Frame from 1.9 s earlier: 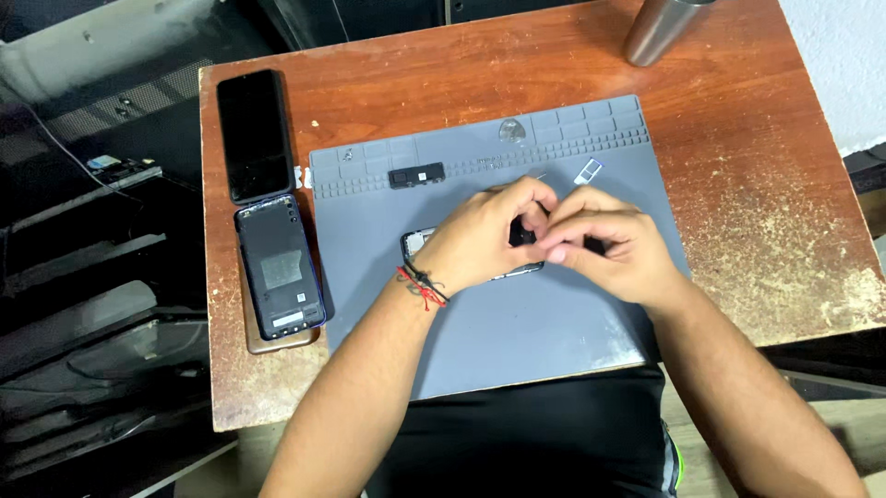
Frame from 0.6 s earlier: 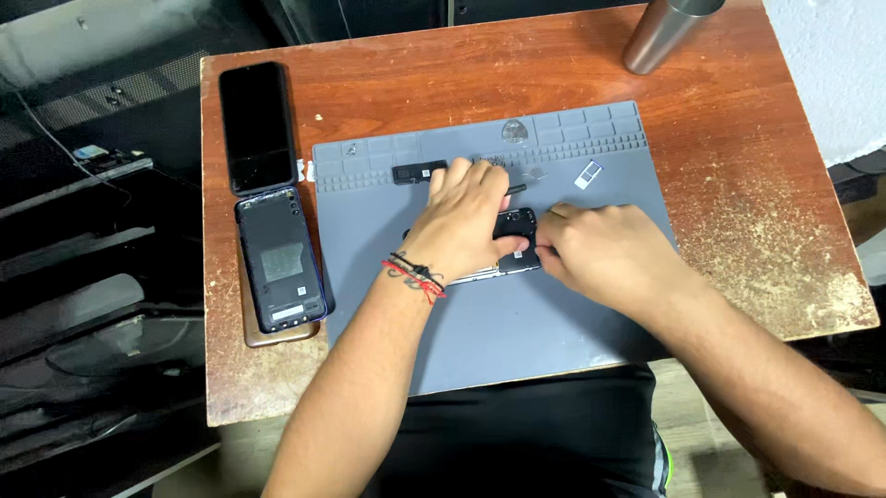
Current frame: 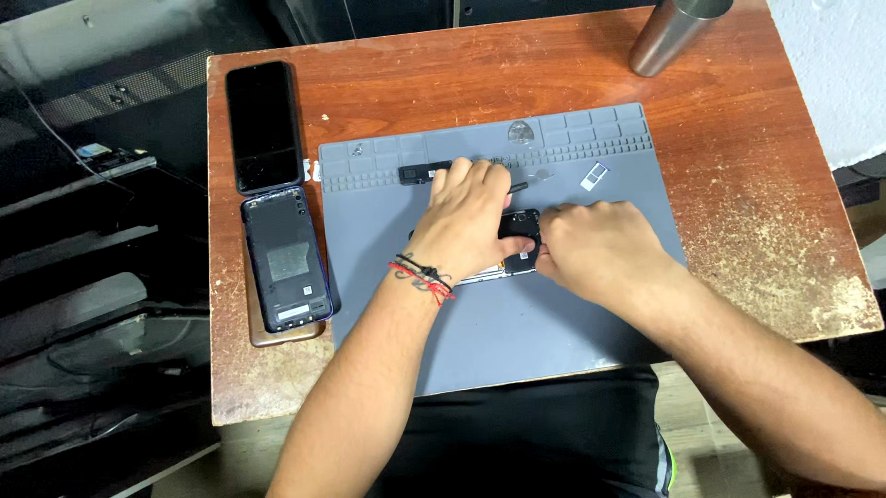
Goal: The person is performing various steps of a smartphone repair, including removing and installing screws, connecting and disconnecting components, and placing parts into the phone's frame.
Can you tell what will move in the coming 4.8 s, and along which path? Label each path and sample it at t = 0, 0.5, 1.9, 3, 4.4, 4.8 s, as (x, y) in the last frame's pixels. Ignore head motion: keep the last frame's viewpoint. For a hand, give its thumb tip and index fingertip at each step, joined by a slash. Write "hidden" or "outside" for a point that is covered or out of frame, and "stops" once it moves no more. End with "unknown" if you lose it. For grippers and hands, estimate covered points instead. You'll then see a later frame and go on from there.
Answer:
black precision screwdriver: (511, 190) (502, 177) (430, 133) (520, 219) (506, 232) (491, 232)
left hand: (522, 250)/(502, 210) (520, 252)/(491, 200) (446, 146)/(431, 148) (506, 234)/(521, 231) (499, 243)/(503, 242) (507, 253)/(504, 214)
right hand: (550, 242)/(569, 254) (546, 233)/(571, 228) (500, 173)/(506, 167) (506, 226)/(521, 217) (490, 244)/(506, 233) (502, 234)/(485, 240)

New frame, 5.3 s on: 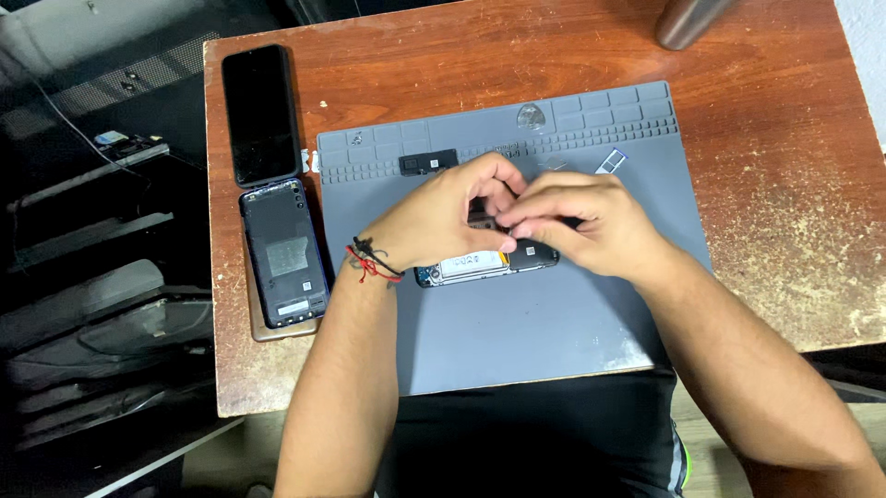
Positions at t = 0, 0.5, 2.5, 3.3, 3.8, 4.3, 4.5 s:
black precision screwdriver: (504, 225) (509, 223) (508, 234) (503, 234) (501, 233) (469, 172) (472, 173)
left hand: (513, 251)/(522, 201) (516, 250)/(520, 204) outside/(834, 284) (515, 247)/(501, 233) (510, 245)/(501, 221) (473, 183)/(475, 186) (475, 185)/(476, 189)
right hand: (513, 228)/(503, 225) (518, 225)/(506, 217) (511, 237)/(510, 232) (509, 238)/(502, 230) (507, 233)/(496, 221) (521, 246)/(531, 247) (521, 234)/(529, 244)

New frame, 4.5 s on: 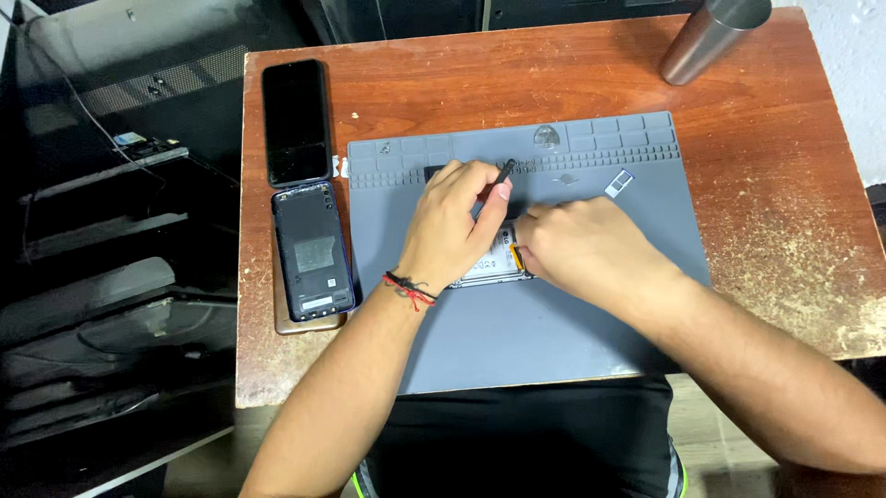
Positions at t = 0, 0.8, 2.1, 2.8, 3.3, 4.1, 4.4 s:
black precision screwdriver: (500, 177) (496, 175) (530, 199) (511, 213) stops
left hand: (502, 188)/(502, 192) (500, 184)/(496, 189) (527, 213)/(535, 207) (527, 224)/(512, 196) (525, 219)/(520, 174) stops
right hand: (537, 238)/(545, 248) (533, 237)/(537, 245) (535, 195)/(543, 192) (524, 206)/(510, 207) (523, 212)/(520, 201) (526, 201)/(518, 190) (521, 213)/(519, 203)

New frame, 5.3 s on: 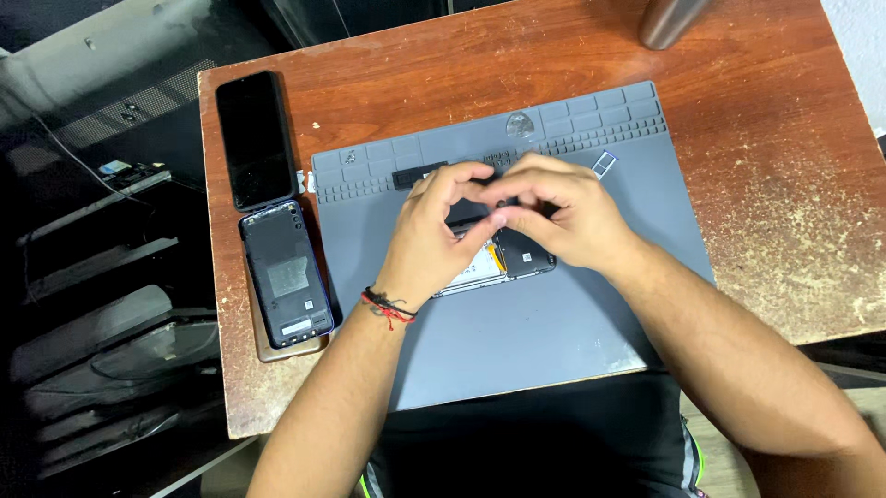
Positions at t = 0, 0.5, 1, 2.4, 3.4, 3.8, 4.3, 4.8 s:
black precision screwdriver: (483, 217) (466, 176) (451, 169) (422, 152) (510, 196) (514, 195) (519, 195) (508, 207)
left hand: (501, 218)/(489, 173) (478, 190)/(463, 155) (465, 179)/(451, 156) (438, 163)/(413, 145) (514, 211)/(519, 195) (513, 207)/(518, 191) (513, 206)/(520, 192) (519, 212)/(493, 194)
right hand: (495, 210)/(486, 197) (503, 208)/(497, 188) (506, 218)/(511, 219) (491, 165)/(506, 161) (510, 198)/(515, 195) (513, 190)/(519, 192) (511, 197)/(524, 190) (517, 189)/(506, 198)

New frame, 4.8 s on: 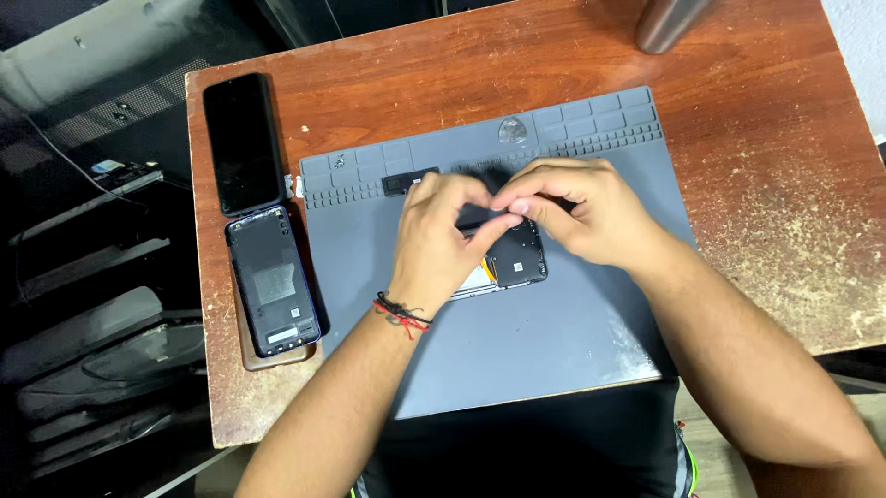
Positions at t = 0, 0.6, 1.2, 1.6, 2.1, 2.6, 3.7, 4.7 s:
black precision screwdriver: (498, 214) (487, 222) (491, 221) (494, 212) (509, 205) (527, 180) (554, 141) (554, 140)
left hand: (510, 219)/(483, 201) (510, 223)/(484, 187) (505, 224)/(489, 166) (492, 223)/(487, 174) (496, 230)/(490, 228) (504, 225)/(502, 225) (503, 214)/(493, 210) (461, 162)/(459, 177)
right hand: (507, 197)/(496, 206) (500, 229)/(491, 215) (497, 227)/(492, 215) (503, 202)/(485, 196) (514, 209)/(497, 203) (517, 181)/(509, 168) (546, 137)/(549, 106) (542, 138)/(552, 108)

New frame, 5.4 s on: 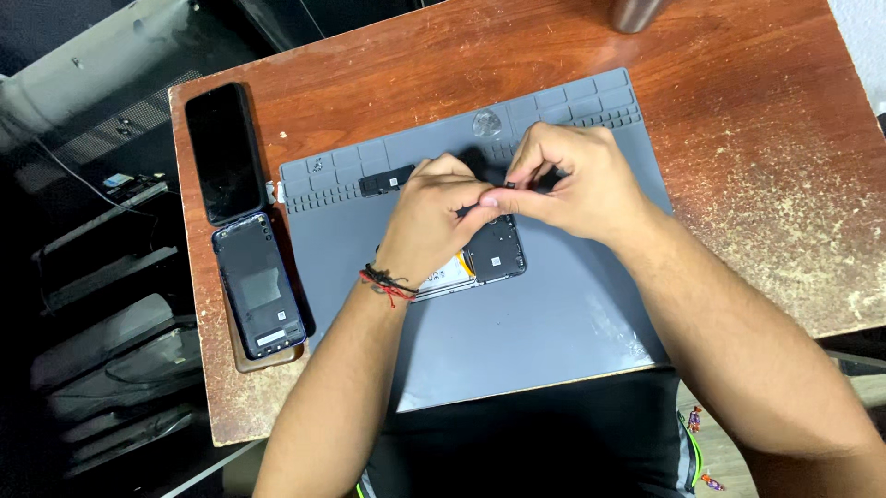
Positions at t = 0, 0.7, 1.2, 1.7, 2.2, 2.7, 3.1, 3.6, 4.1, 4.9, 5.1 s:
black precision screwdriver: (504, 190) (495, 192) (494, 197) (490, 205) (489, 203) (490, 202) (490, 198) (531, 133) stops
left hand: (501, 198)/(493, 209) (505, 206)/(492, 209) (512, 210)/(491, 151) (505, 213)/(494, 146) (507, 212)/(494, 145) (503, 209)/(487, 133) (502, 208)/(485, 135) (506, 216)/(504, 213) (500, 198)/(490, 219) (441, 164)/(441, 169) (445, 160)/(446, 167)
right hand: (484, 196)/(516, 181) (482, 203)/(509, 188) (494, 204)/(491, 187) (488, 209)/(482, 197) (487, 214)/(484, 198) (488, 206)/(480, 193) (491, 199)/(475, 189) (522, 135)/(513, 116) stops

